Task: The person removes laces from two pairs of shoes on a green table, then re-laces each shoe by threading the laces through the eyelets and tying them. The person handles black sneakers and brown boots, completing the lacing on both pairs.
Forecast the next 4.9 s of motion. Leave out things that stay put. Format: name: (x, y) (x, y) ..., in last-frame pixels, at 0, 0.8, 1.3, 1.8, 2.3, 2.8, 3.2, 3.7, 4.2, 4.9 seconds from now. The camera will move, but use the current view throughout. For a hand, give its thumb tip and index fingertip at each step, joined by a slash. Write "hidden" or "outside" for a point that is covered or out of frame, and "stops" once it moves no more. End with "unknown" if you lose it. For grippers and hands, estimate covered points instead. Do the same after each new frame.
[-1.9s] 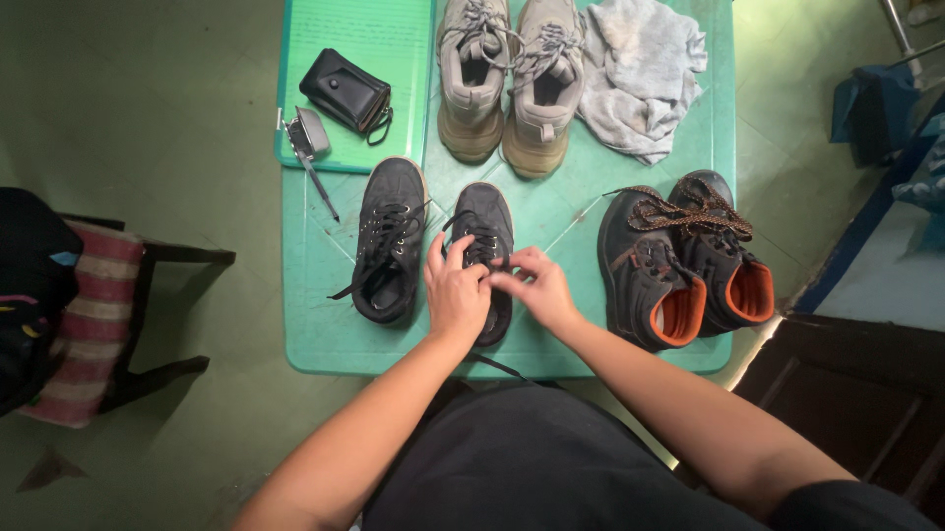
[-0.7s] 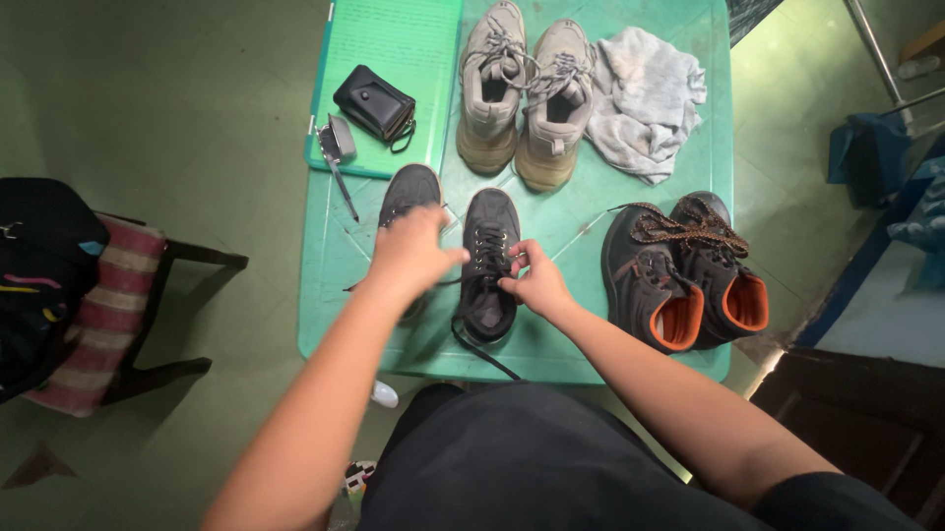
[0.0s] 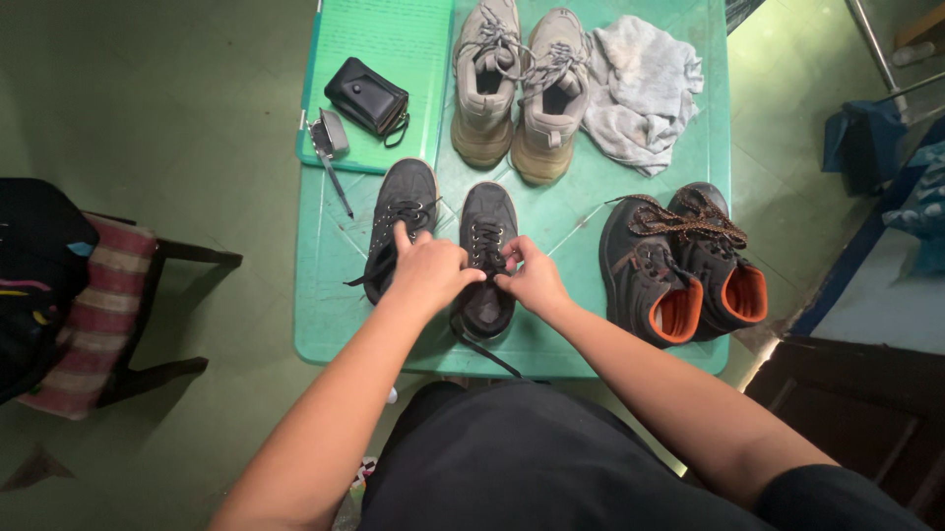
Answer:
left hand: (478, 279)/(459, 272) (473, 271)/(470, 272) (486, 264)/(469, 262) (488, 259)/(474, 251) (473, 262)/(464, 260) (478, 275)/(465, 253) (477, 271)/(467, 253) (475, 268)/(466, 255) (481, 263)/(485, 253) (478, 268)/(475, 262)
right hand: (499, 281)/(506, 253) (506, 277)/(513, 256) (501, 277)/(508, 255) (499, 275)/(505, 253) (496, 269)/(501, 251) (490, 261)/(492, 252) (496, 260)/(500, 249) (487, 269)/(491, 266) (506, 287)/(495, 266) (522, 263)/(510, 260)

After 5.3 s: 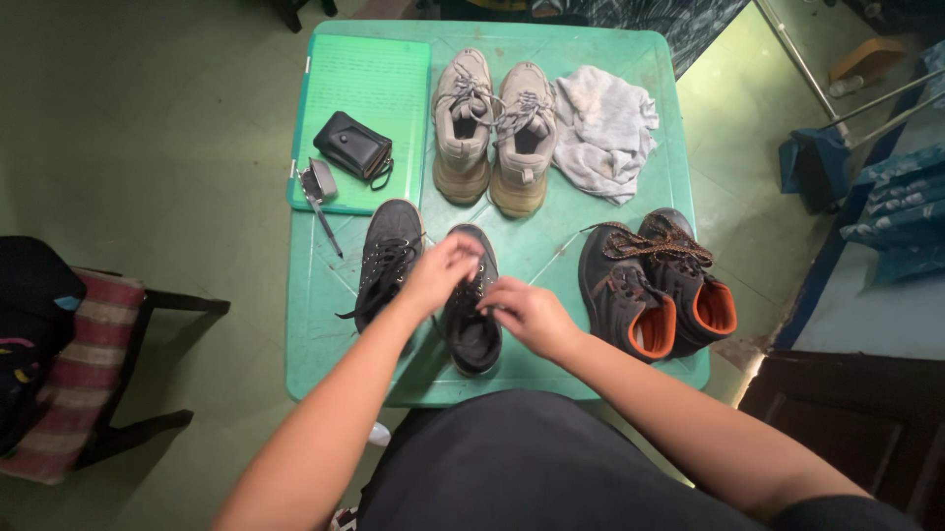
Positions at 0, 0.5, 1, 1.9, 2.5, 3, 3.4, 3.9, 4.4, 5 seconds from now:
black shoelace: (475, 291) (501, 275) (490, 282) (482, 293) (480, 314) (483, 314) (476, 294) (470, 298) (473, 300) (474, 306)
left hand: (473, 263)/(481, 257) (483, 256)/(480, 250) (464, 312)/(485, 262) (465, 310)/(470, 305) (476, 335)/(472, 318) (476, 325)/(477, 314) (389, 275)/(387, 276) (463, 329)/(450, 305) (483, 328)/(448, 313) (459, 333)/(443, 330)
right hand: (496, 314)/(483, 305) (523, 249)/(514, 251) (499, 278)/(496, 293) (494, 282)/(498, 300) (489, 322)/(500, 332) (488, 329)/(502, 338) (524, 290)/(530, 296) (485, 325)/(485, 283) (486, 325)/(496, 313) (484, 309)/(491, 308)

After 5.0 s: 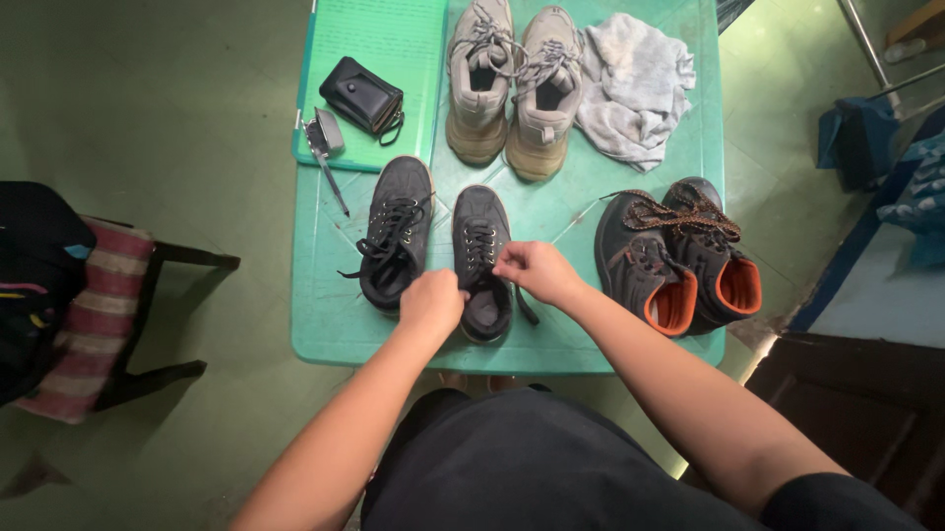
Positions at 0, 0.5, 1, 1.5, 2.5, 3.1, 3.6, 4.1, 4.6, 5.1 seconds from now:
black sneaker: (481, 264) (483, 260) (483, 260) (483, 260) (483, 260) (483, 260) (483, 260) (483, 260) (486, 254) (468, 245)
black shoelace: (484, 268) (481, 269) (493, 267) (486, 250) (484, 261) (483, 254) (487, 249) (485, 264) (441, 230) (441, 230)
left hand: (468, 296)/(452, 292) (444, 253)/(436, 258) (488, 251)/(493, 242) (484, 260)/(477, 233) (445, 266)/(433, 255) (443, 249)/(442, 251) (465, 216)/(473, 224) (448, 223)/(449, 241) (481, 293)/(449, 250) (448, 275)/(432, 249)
right hand: (495, 272)/(502, 272) (502, 282)/(507, 286) (514, 277)/(518, 273) (493, 248)/(493, 245) (525, 259)/(528, 263) (533, 254)/(529, 260) (523, 233)/(505, 239) (517, 245)/(525, 268) (520, 270)/(525, 258) (476, 259)/(477, 251)

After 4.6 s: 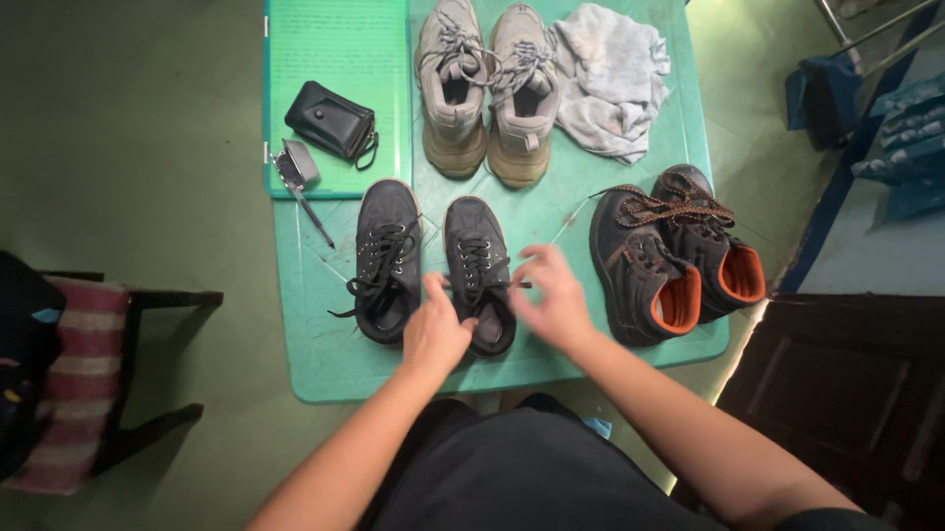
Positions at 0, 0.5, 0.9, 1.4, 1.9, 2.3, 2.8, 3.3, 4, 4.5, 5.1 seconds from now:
black sneaker: (478, 276) (459, 268) (446, 261) (418, 270) (429, 269) stops
black sneaker: (387, 263) (383, 259) (382, 261) (352, 270) (366, 274) stops
brown boot with orange lining: (644, 265) (644, 265) (644, 265) (644, 265) (644, 265) (663, 255) (650, 261) (565, 277) (600, 293) (558, 279) (558, 279)
brown boot with orange lining: (710, 242) (710, 242) (710, 242) (710, 242) (710, 242) (724, 226) (704, 243) (616, 252) (597, 263) stops
brown patterned shoelace: (694, 209) (694, 209) (694, 209) (694, 209) (694, 209) (694, 209) (694, 209) (694, 209) (583, 210) (725, 116) (724, 131)
left hand: (479, 319)/(441, 279) (443, 305)/(423, 280) (428, 299)/(399, 290) (394, 308)/(375, 294) (514, 271)/(495, 262) (664, 299)/(635, 256) (658, 291)/(635, 255) (570, 309)/(558, 273) (645, 246)/(625, 196) (615, 200)/(608, 206) (882, 40)/(900, 29)
right hand: (517, 294)/(519, 281) (469, 285)/(470, 275) (446, 275)/(451, 270) (411, 298)/(419, 288) (663, 237)/(666, 221) (699, 281)/(734, 223) (683, 283)/(683, 252) (600, 299)/(598, 262) (633, 217)/(627, 215) outside (771, 155)/(745, 170)

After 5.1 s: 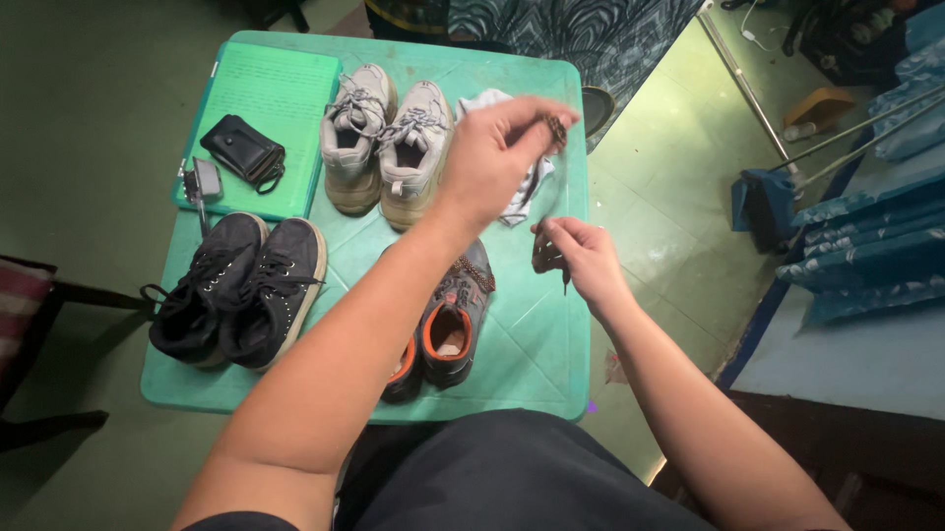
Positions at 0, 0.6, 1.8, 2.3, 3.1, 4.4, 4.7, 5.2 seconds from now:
brown boot with orange lining: (456, 311) (456, 311) (456, 311) (456, 311) (454, 310) (434, 302) stops
brown patterned shoelace: (549, 199) (434, 257) (490, 257) (470, 242) (485, 256) (439, 245) (474, 240) (470, 217)
left hand: (546, 128)/(566, 121) (376, 189)/(380, 162) (454, 274)/(455, 277) (437, 250)/(439, 250) (450, 287)/(455, 283) (285, 156)/(297, 164) (388, 178)/(383, 161) (456, 188)/(460, 183)
right hand: (550, 224)/(535, 236) (478, 276)/(483, 276) (486, 220)/(470, 222) (443, 262)/(444, 265) (474, 281)/(480, 285) (518, 192)/(513, 196) (476, 167)/(462, 173) (451, 133)/(439, 146)

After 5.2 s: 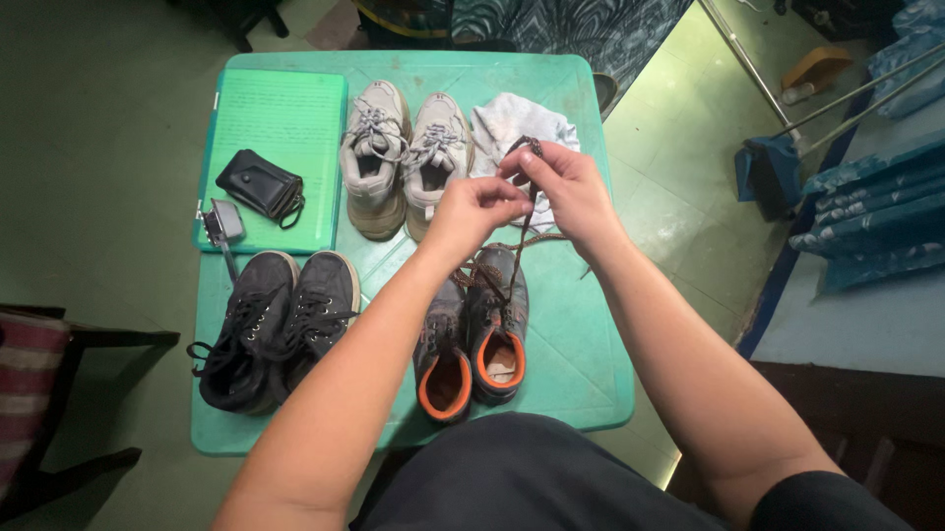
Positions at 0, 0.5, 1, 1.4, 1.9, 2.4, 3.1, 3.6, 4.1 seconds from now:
brown patterned shoelace: (524, 229) (522, 219) (485, 202) (489, 201) (506, 239) (532, 282) (493, 252) (481, 255) (484, 257)
left hand: (525, 209)/(526, 202) (522, 208)/(519, 203) (481, 202)/(476, 204) (458, 219)/(454, 222) (507, 173)/(515, 158) (510, 302)/(511, 293) (478, 302)/(470, 300) (477, 296)/(472, 294) (473, 292)/(469, 292)
right hand: (524, 155)/(507, 168) (521, 138)/(501, 146) (577, 118)/(552, 132) (629, 103)/(598, 107) (542, 231)/(537, 229) (517, 254)/(510, 246) (489, 284)/(491, 282) (480, 287)/(488, 282) (479, 286)/(477, 284)

